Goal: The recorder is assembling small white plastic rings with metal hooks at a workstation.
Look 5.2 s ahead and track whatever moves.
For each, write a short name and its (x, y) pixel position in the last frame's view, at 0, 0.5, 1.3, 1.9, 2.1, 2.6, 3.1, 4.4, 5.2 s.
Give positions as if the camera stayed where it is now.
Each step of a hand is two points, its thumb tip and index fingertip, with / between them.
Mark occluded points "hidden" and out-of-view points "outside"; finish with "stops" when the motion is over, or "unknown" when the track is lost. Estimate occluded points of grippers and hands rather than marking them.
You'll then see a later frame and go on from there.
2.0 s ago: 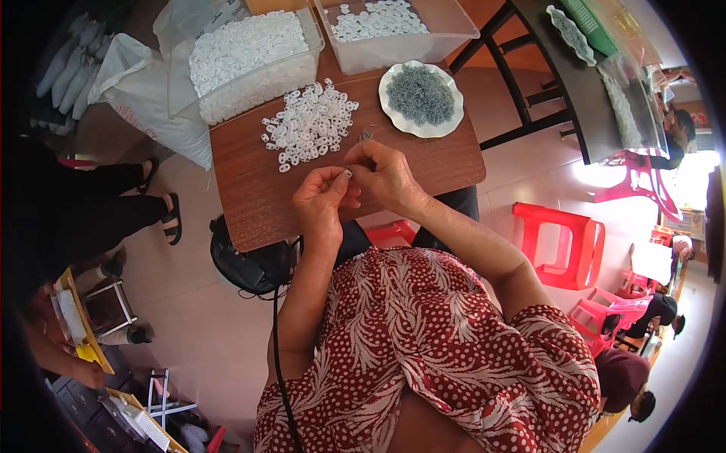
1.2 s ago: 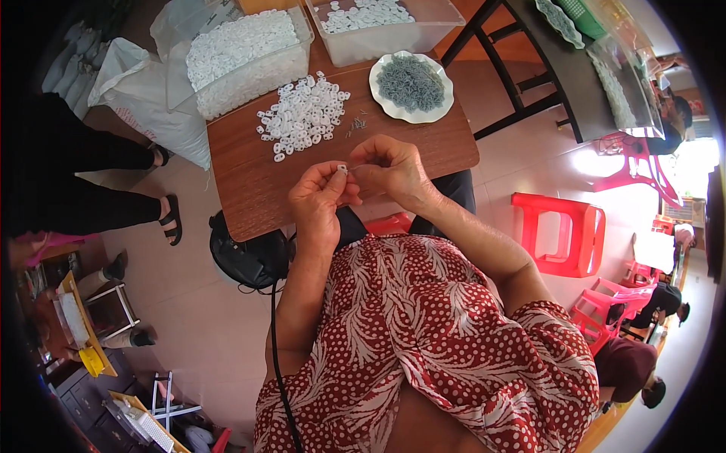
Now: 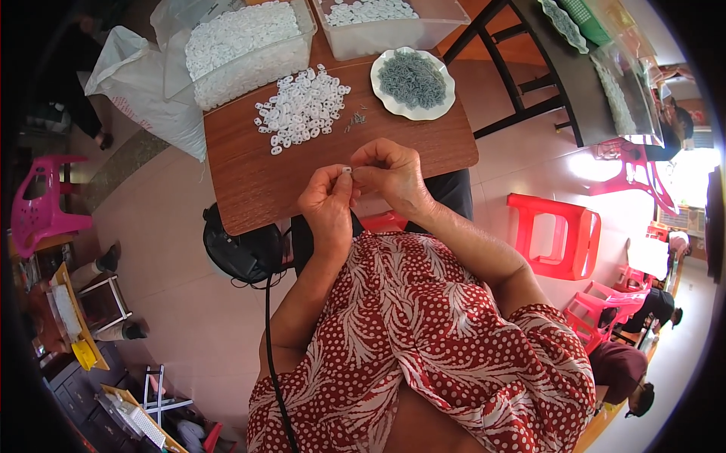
white plastic ring piece: (346, 170) (338, 170) (318, 177) (312, 170) (317, 160) (326, 161) (335, 162) (338, 164) (342, 162)
small metal hook: (351, 171) (343, 172) (321, 172) (315, 166) (322, 157) (330, 158) (339, 159) hidden hidden
white plastic ring piece: hidden hidden hidden (318, 136) (333, 143) (341, 150) (341, 153) (341, 160) (343, 161)
left hand: (346, 170)/(349, 171) (336, 169)/(339, 166) (314, 175)/(316, 175) (310, 168)/(311, 168) (315, 158)/(317, 157) unknown
right hand: (357, 173)/(357, 162) (350, 172)/(349, 166) (332, 135)/(326, 127) (328, 134)/(324, 131) (335, 142)/(331, 140) (346, 147)/(342, 145) (347, 152)/(341, 146) (348, 159)/(345, 155) (354, 174)/(345, 154)

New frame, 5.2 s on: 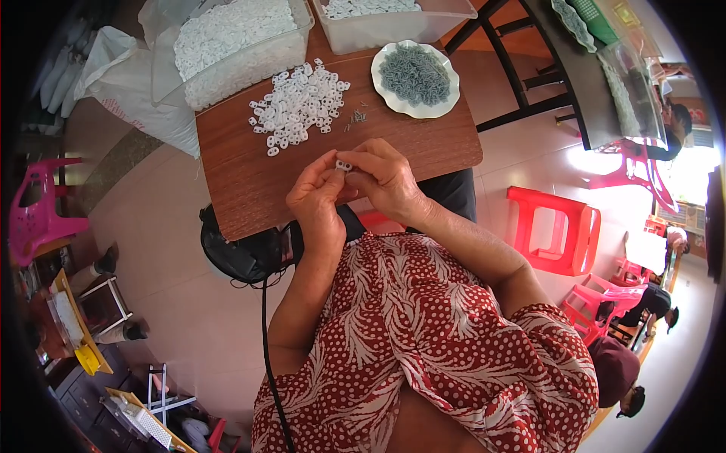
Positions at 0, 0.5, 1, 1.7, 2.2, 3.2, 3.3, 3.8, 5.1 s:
white plastic ring piece: (343, 166) (347, 166) (348, 168) (345, 177) (343, 180) (338, 184) (338, 183) (338, 177) (336, 171)
white plastic ring piece: (344, 165) (348, 165) (349, 166) (345, 171) (341, 174) (338, 181) (338, 180) (338, 174) (336, 169)
left hand: (336, 170)/(335, 155) (339, 167)/(339, 157) (341, 171)/(338, 155) (341, 180)/(338, 162) (336, 182)/(334, 165) (330, 192)/(331, 173) (330, 192)/(331, 173) (330, 183)/(331, 166) (325, 176)/(326, 159)
right hand: (355, 179)/(346, 158) (356, 178)/(349, 152) (358, 176)/(353, 156) (355, 180)/(351, 163) (349, 186)/(347, 164) (340, 188)/(344, 168) (340, 188)/(344, 168) (341, 181)/(344, 162) (345, 171)/(344, 163)

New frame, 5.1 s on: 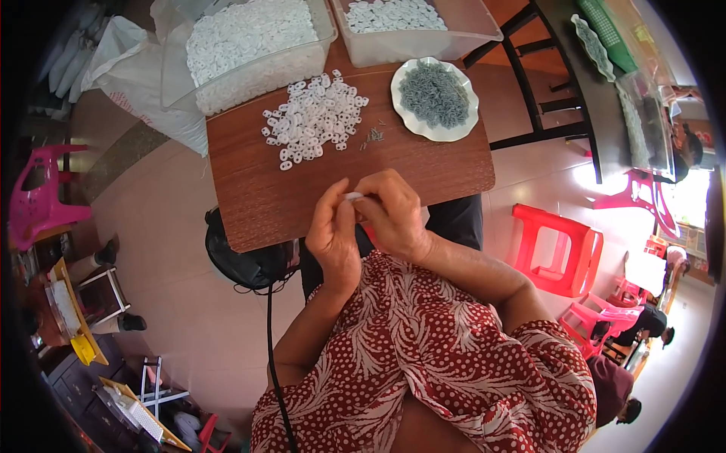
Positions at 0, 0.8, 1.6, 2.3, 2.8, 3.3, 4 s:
white plastic ring piece: hidden hidden hidden (325, 130) (360, 188) (378, 199) (356, 164)
left hand: (341, 201)/(343, 183) (337, 154)/(340, 153) (347, 174)/(346, 171) (327, 181)/(325, 181) (349, 184)/(347, 185) (355, 197)/(355, 197) unknown
right hand: (361, 196)/(362, 190) (419, 47)/(422, 39) (348, 128)/(350, 123) (333, 134)/(337, 129) (367, 172)/(358, 175) (376, 186)/(366, 185) (358, 162)/(361, 159)

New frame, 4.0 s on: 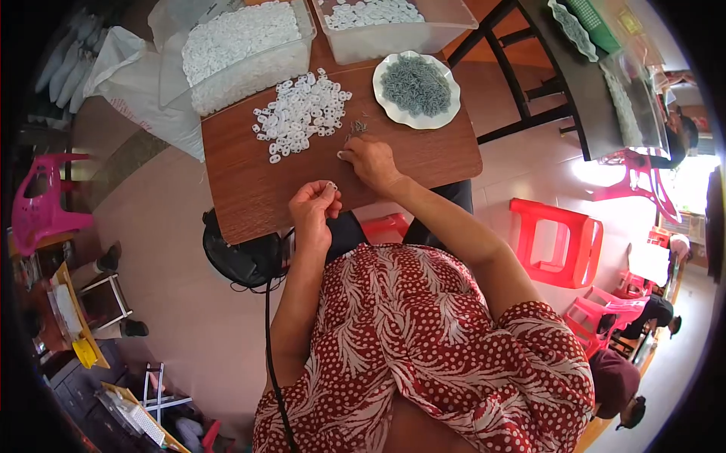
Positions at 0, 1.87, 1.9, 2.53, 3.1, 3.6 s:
white plastic ring piece: hidden (345, 171) (345, 171) (356, 172) stops
right hand: (346, 154)/(349, 151) (365, 144)/(366, 140) (365, 144)/(365, 140) (373, 175)/(370, 166) (369, 181)/(369, 171) (369, 183)/(368, 168)

